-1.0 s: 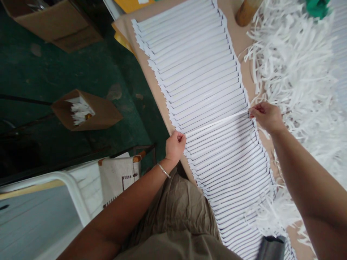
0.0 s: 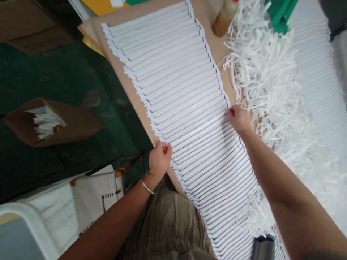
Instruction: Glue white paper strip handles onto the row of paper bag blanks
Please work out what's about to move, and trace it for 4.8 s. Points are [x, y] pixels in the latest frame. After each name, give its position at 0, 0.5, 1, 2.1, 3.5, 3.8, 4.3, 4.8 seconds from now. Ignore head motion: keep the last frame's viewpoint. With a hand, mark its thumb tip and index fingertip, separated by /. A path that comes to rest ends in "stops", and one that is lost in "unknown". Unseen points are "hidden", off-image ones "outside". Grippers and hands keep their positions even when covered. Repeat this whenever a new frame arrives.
white paper strip: hidden [238, 105] [204, 150] [199, 129] [199, 124] [198, 125] [198, 129] hidden
white paper strip: hidden hidden hidden hidden hidden hidden [240, 135] [199, 154]
left hand: [170, 146]/[168, 150] [168, 147]/[166, 148] [183, 165]/[186, 162] [166, 144]/[166, 147] [168, 141]/[167, 144] [168, 141]/[167, 143] [166, 148]/[166, 144] [184, 160]/[186, 163]
right hand: [228, 112]/[228, 113] [234, 114]/[234, 113] [211, 151]/[210, 152] [229, 121]/[230, 122] [229, 107]/[229, 108] [227, 107]/[228, 108] [236, 140]/[238, 143] [210, 158]/[212, 160]

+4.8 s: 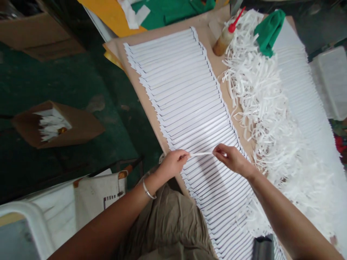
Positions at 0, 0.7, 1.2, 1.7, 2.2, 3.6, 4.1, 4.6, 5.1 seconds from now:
white paper strip: [202, 154] [201, 142] stops
white paper strip: hidden hidden [236, 107] [212, 142] [205, 125] [200, 123] [199, 123] [197, 123] hidden
left hand: [190, 156]/[192, 160] [180, 151]/[179, 156] [181, 150]/[177, 156] [215, 155]/[218, 158] [185, 138]/[184, 143] [173, 138]/[172, 142] [173, 138]/[172, 141] [173, 137]/[171, 141] [178, 140]/[179, 139]
right hand: [213, 155]/[214, 157] [222, 134]/[225, 136] [235, 114]/[235, 116] [228, 155]/[229, 158] [227, 108]/[226, 110] [223, 111]/[226, 112] [223, 110]/[224, 111] [223, 109]/[225, 109] [234, 101]/[232, 102]

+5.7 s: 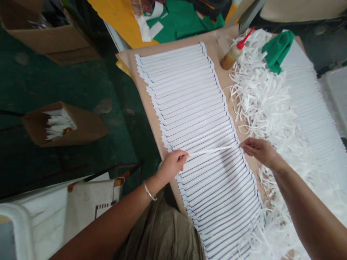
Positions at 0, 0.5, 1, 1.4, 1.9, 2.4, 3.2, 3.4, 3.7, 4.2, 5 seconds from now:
white paper strip: [214, 149] [203, 134] [201, 131] [200, 130] [199, 130] hidden hidden hidden hidden hidden hidden
white paper strip: hidden hidden hidden hidden hidden [238, 112] [201, 132] [199, 128] [197, 127] stops
left hand: [189, 156]/[191, 160] [172, 146]/[172, 151] [172, 145]/[171, 148] [172, 144]/[170, 148] [172, 143]/[169, 148] [187, 148]/[188, 149] [171, 145]/[170, 149] [169, 141]/[168, 145] [169, 140]/[168, 145] [169, 139]/[168, 143] [167, 140]/[165, 142]
right hand: [239, 146]/[242, 150] [230, 123]/[232, 125] [227, 118]/[228, 120] [226, 118]/[227, 120] [227, 115]/[229, 115] [241, 116]/[239, 118] [230, 124]/[232, 125] [227, 118]/[228, 119] [224, 115]/[225, 116] [223, 114]/[224, 115] [230, 111]/[230, 109]

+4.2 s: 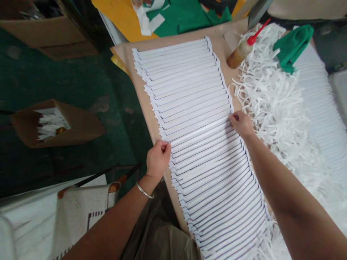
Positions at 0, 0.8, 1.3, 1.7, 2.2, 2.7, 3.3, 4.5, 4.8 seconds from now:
white paper strip: hidden hidden hidden hidden [239, 97] [249, 168] [205, 141] [201, 125] [201, 125]
left hand: [170, 144]/[168, 148] [167, 145]/[165, 147] [173, 150]/[172, 148] [166, 142]/[169, 142] [154, 136]/[155, 138] [246, 168]/[258, 174] [169, 150]/[166, 156] [169, 138]/[168, 142] [168, 138]/[167, 142]
right hand: [230, 117]/[231, 118] [237, 114]/[238, 112] [242, 100]/[240, 100] [244, 111]/[245, 116] [240, 104]/[238, 106] [249, 176]/[248, 180] [238, 133]/[239, 137] [230, 112]/[231, 114] [230, 112]/[230, 113]

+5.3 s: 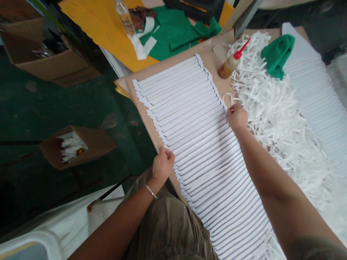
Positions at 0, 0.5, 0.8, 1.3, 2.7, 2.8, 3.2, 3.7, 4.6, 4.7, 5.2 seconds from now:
white paper strip: hidden [239, 113] [224, 141] [201, 145] [198, 132] [197, 133] [198, 134] hidden hidden hidden hidden
white paper strip: hidden hidden hidden hidden hidden hidden [233, 99] [231, 117] [197, 139] [198, 134] [197, 127]
left hand: [171, 154]/[170, 155] [178, 153]/[179, 152] [223, 162]/[231, 159] [172, 156]/[172, 159] [171, 148]/[170, 153] [172, 148]/[170, 153] [169, 152]/[168, 152] [187, 155]/[190, 151] [171, 151]/[171, 153] [170, 147]/[170, 151] [169, 144]/[168, 148]
right hand: [228, 110]/[229, 110] [242, 104]/[242, 104] [230, 164]/[229, 165] [228, 133]/[232, 137] [224, 116]/[225, 117] [223, 117]/[223, 117] [233, 106]/[233, 103] [222, 137]/[221, 140] [223, 128]/[224, 130] [224, 122]/[226, 124] [225, 114]/[226, 116]

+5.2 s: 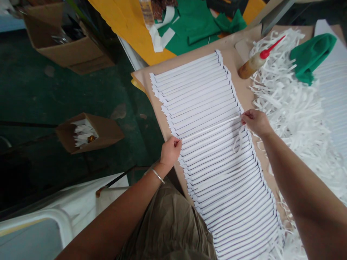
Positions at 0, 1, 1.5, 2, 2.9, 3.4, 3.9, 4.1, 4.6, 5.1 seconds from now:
white paper strip: [238, 142] [238, 142] [239, 138] [221, 142] [209, 141] [210, 126] stops
left hand: [181, 142]/[180, 146] [181, 141]/[180, 145] [180, 141]/[179, 144] [209, 147]/[206, 154] [183, 145]/[180, 148] [181, 138]/[181, 141] [181, 136]/[180, 140] [181, 136]/[180, 139] [181, 136]/[180, 139] [176, 139]/[176, 136]
right hand: [241, 117]/[242, 119] [239, 115]/[239, 115] [245, 118]/[245, 118] [225, 148]/[224, 150] [235, 136]/[238, 139] [238, 116]/[241, 117] [239, 110]/[239, 112] [239, 109]/[239, 110] [237, 109]/[237, 110] [259, 109]/[256, 110]

